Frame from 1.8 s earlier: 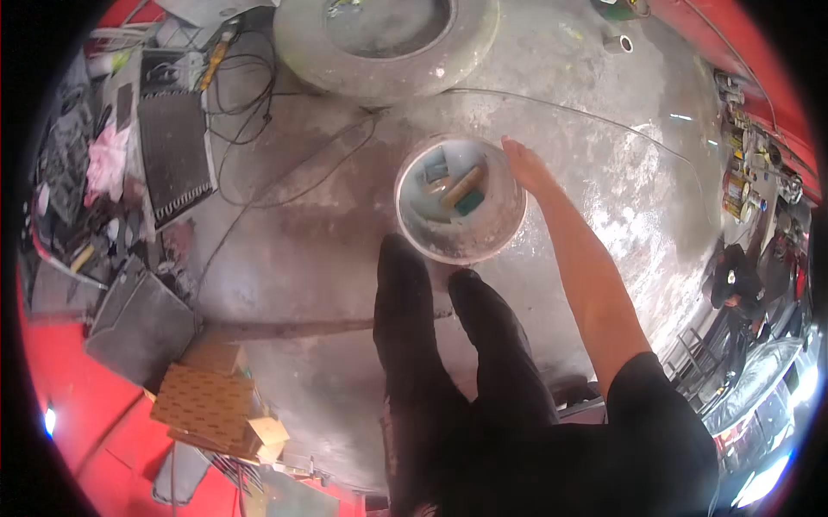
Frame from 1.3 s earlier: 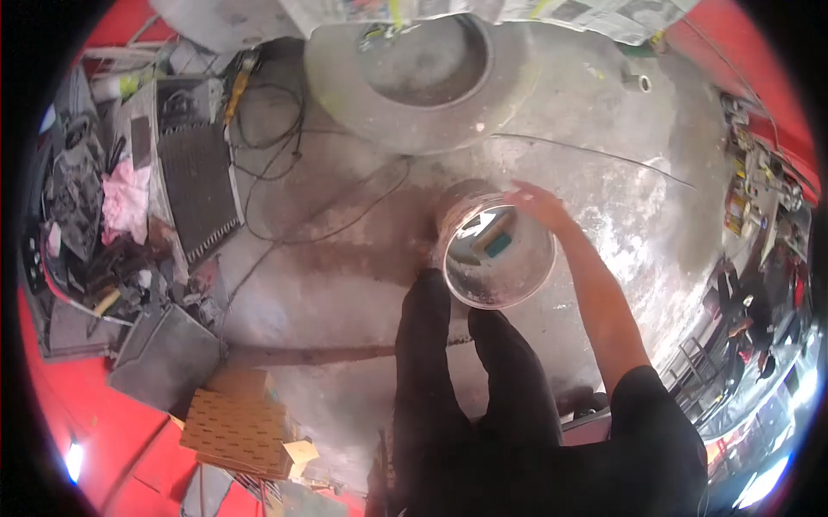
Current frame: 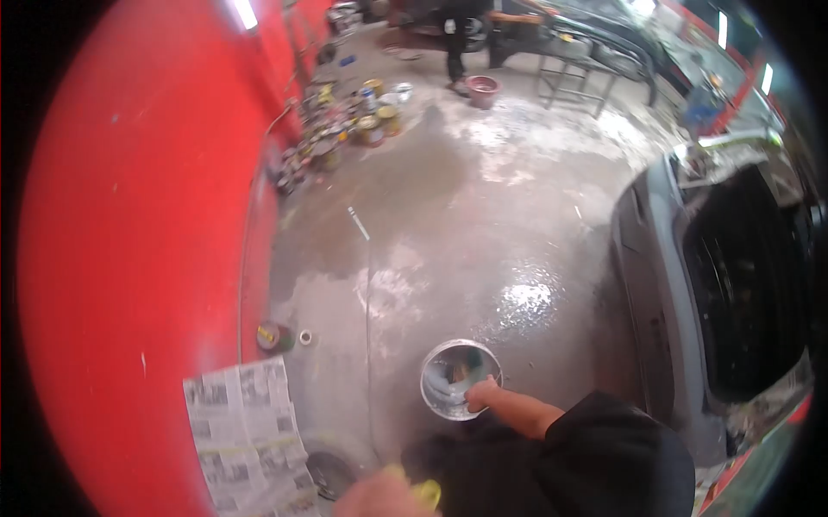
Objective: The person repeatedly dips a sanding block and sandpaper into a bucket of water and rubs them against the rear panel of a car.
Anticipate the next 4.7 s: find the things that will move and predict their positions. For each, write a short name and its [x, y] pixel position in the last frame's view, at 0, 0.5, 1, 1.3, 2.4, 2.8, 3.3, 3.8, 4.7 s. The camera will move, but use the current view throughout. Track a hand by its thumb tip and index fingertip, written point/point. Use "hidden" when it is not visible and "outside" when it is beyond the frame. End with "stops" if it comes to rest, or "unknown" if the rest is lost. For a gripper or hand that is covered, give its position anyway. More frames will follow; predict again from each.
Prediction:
white plastic bucket: [461, 379] [541, 332] [554, 321] [560, 315] [590, 163] [605, 158] [634, 162] [652, 164] [638, 177]
yellow cloth: [424, 494] [353, 268] [437, 161] [449, 147] [559, 70] [614, 93] [644, 108] [669, 122] hidden
left hand: [445, 506]/[449, 496] [303, 423]/[339, 415] unknown
right hand: [472, 407]/[471, 399] [533, 352]/[537, 344] unknown

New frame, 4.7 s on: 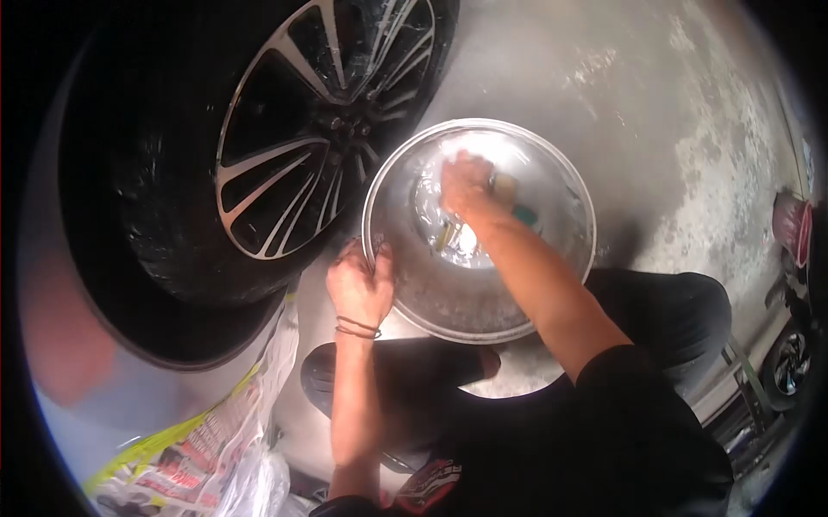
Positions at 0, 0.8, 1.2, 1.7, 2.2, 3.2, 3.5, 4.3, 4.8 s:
yellow cloth: hidden [325, 263] [354, 258] [445, 274] [448, 278] [448, 268] [400, 272] [389, 268] [388, 273]
black sandpaper sheet: hidden [440, 208] [445, 199] [416, 219] [446, 232] [435, 217] [367, 221] [353, 220] [352, 224]
left hand: [385, 247]/[377, 249] [376, 225]/[367, 220] [363, 243]/[350, 232] [439, 209]/[465, 212] [417, 206]/[446, 195] [428, 221]/[425, 193] [341, 223]/[368, 231] [319, 226]/[350, 226] [314, 234]/[340, 195]
right hand: [449, 181]/[451, 171] [433, 214]/[444, 197] [442, 184]/[446, 185] [457, 285]/[449, 249] [472, 249]/[481, 237] [464, 168]/[474, 191] [490, 179]/[498, 163] [453, 186]/[456, 190] [460, 183]/[465, 193]

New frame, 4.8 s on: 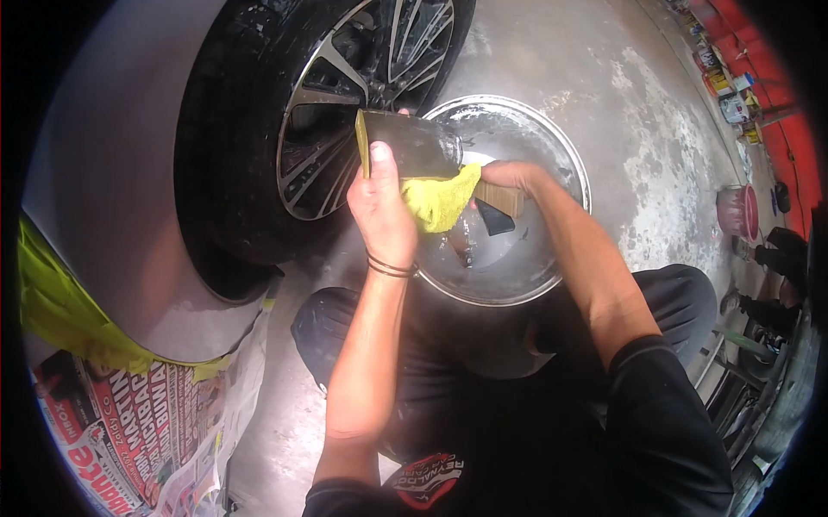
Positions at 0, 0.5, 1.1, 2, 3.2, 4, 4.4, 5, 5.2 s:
yellow cloth: [437, 199] [471, 193] [489, 233] [493, 232] [459, 245] [445, 258] [452, 239] stops
black sandpaper sheet: [411, 143] [451, 133] [482, 114] [497, 151] [607, 56] [620, 49] [572, 103] [501, 181] [507, 183]
light wooden sanding block: [498, 198] [554, 153] [508, 158] [528, 183] [628, 99] [651, 84] [606, 129] [553, 139] [553, 143]
left hand: [376, 141]/[399, 122] [442, 130]/[433, 105] [437, 150]/[476, 156] [482, 156]/[455, 118] [470, 210]/[459, 203] [463, 207]/[457, 201] [468, 194]/[468, 190] [478, 188]/[481, 168] [483, 191]/[482, 169]
right hand: [461, 180]/[462, 194] [546, 104]/[507, 121] [495, 183]/[508, 125] [496, 166]/[491, 128] [597, 125]/[596, 63] [606, 109]/[616, 73] [598, 156]/[590, 132] [540, 163]/[531, 133] [527, 157]/[513, 113]

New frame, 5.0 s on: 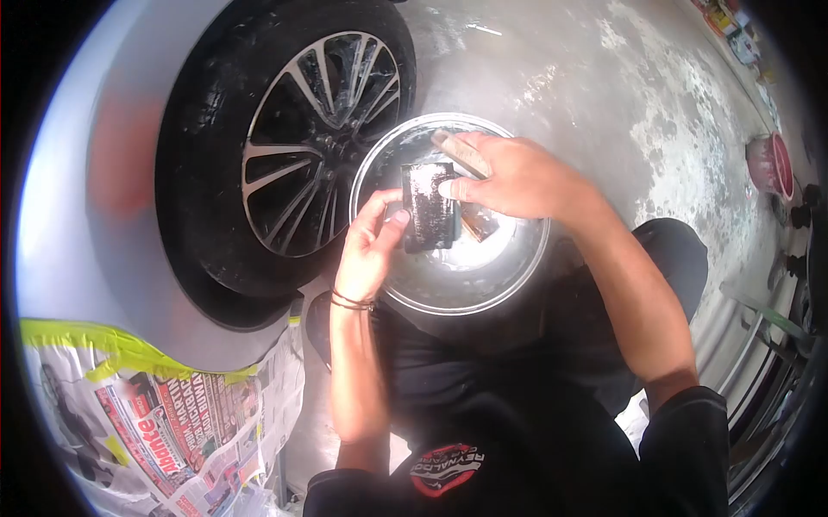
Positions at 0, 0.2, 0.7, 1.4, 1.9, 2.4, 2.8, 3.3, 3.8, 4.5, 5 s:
black sandpaper sheet: [430, 206] [433, 207] [441, 194] [365, 152] [343, 172] [285, 130] [113, 160] [112, 139] [89, 122] outside outside
light wooden sanding block: [463, 155] [461, 161] [466, 157] [388, 192] [371, 203] [321, 208] [126, 189] [116, 154] [102, 131] outside [420, 45]
left hand: [409, 216]/[414, 195] [410, 220]/[413, 197] [459, 210]/[420, 157] [327, 187]/[365, 149] [330, 211]/[338, 163] [373, 198]/[362, 174] [403, 206]/[380, 167] [398, 205]/[385, 176] [395, 202]/[381, 170] [451, 223]/[444, 216] [473, 198]/[465, 198]
right hand: [458, 181]/[457, 147] [440, 181]/[431, 134] [434, 160]/[435, 140] [391, 219]/[373, 159] [364, 243]/[348, 174] [285, 139]/[286, 113] [124, 205]/[117, 144] [123, 201]/[111, 156] [113, 201]/[98, 158] [238, 7]/outside outside

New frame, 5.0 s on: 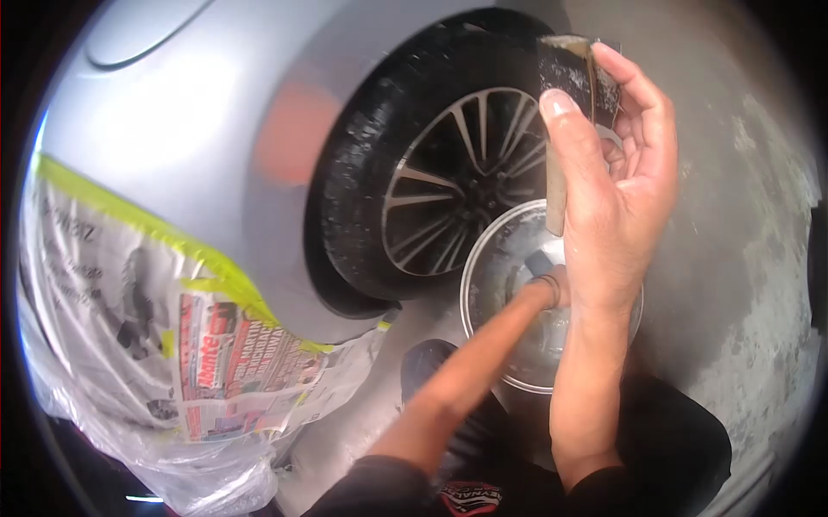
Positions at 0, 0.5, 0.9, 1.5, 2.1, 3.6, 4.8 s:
black sandpaper sheet: [573, 78] [278, 152] [293, 92] [285, 172] [290, 172] [305, 160] [271, 105]
light wooden sanding block: [563, 149] [298, 172] [305, 110] [299, 188] [303, 186] [319, 176] [288, 115]
left hand: [583, 280]/[576, 278] [181, 132]/[203, 84] [197, 131]/[217, 88] [207, 123]/[203, 103] [206, 120]/[202, 102] [199, 131]/[198, 102] [202, 133]/[202, 92]
right hand: [547, 99]/[584, 47] [292, 180]/[286, 136] [302, 147]/[285, 109] [290, 201]/[272, 166] [293, 196]/[280, 169] [316, 171]/[309, 140] [294, 159]/[266, 129]

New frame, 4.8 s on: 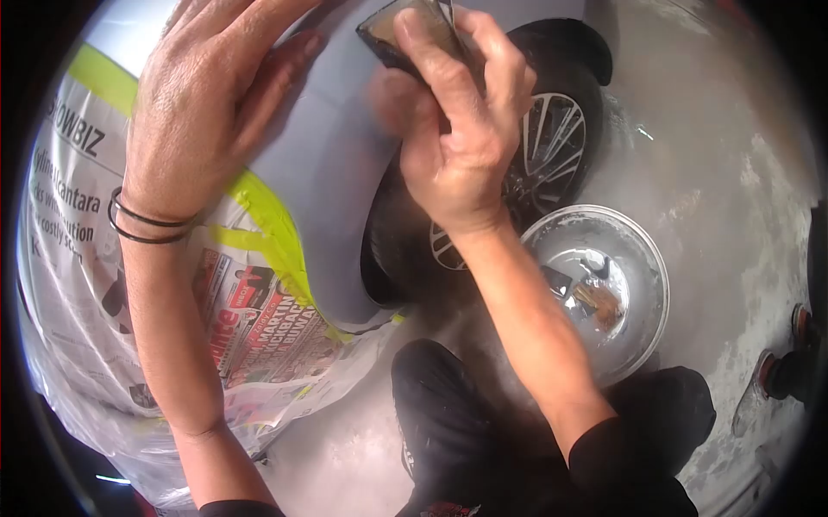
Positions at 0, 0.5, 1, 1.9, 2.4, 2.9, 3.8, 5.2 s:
black sandpaper sheet: [404, 35] [409, 73] [391, 80] [451, 11] [689, 75] [713, 139] [441, 36] [401, 143]
light wooden sanding block: [420, 52] [422, 95] [405, 100] [462, 35] [670, 135] [688, 189] [451, 62] [414, 167]
left hand: [329, 26]/outside [314, 24]/outside [313, 22]/outside [314, 27]/outside [596, 276]/[593, 267] [610, 300]/[598, 296] [298, 48]/[358, 4] [309, 57]/[332, 13]
right hand: [402, 104]/[399, 55] [416, 114]/[414, 62] [403, 107]/[410, 62] [427, 84]/[431, 40] [680, 82]/[687, 63] [712, 143]/[723, 124] [422, 90]/[438, 39] [394, 168]/[392, 132]

